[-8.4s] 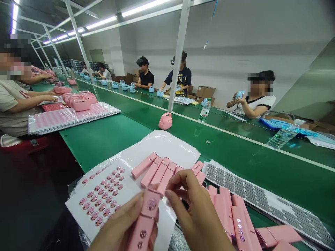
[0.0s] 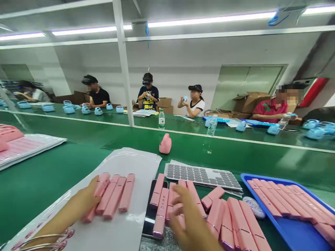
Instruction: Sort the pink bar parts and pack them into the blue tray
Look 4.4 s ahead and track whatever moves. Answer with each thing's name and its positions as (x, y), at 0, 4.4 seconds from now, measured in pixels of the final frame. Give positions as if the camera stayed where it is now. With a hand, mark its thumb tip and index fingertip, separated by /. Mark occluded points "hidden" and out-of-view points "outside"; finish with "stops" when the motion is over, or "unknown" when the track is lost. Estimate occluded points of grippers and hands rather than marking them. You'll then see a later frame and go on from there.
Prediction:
bunch of pink bars: (106, 195) (286, 226)
left hand: (97, 192)/(98, 177) (294, 212)/(290, 228)
right hand: (176, 211)/(174, 189) outside

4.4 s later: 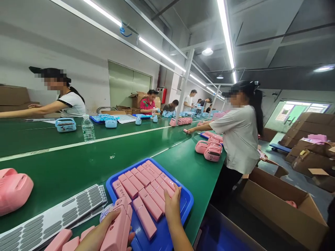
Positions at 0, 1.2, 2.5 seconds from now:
bunch of pink bars: (118, 227) (121, 226) (171, 208)
pink bar: hidden (147, 218) (135, 215)
left hand: (122, 207)/(127, 219) (130, 208)/(128, 205) (169, 223)/(160, 200)
right hand: (167, 191)/(172, 183) (150, 227)/(147, 207) (176, 197)/(176, 191)

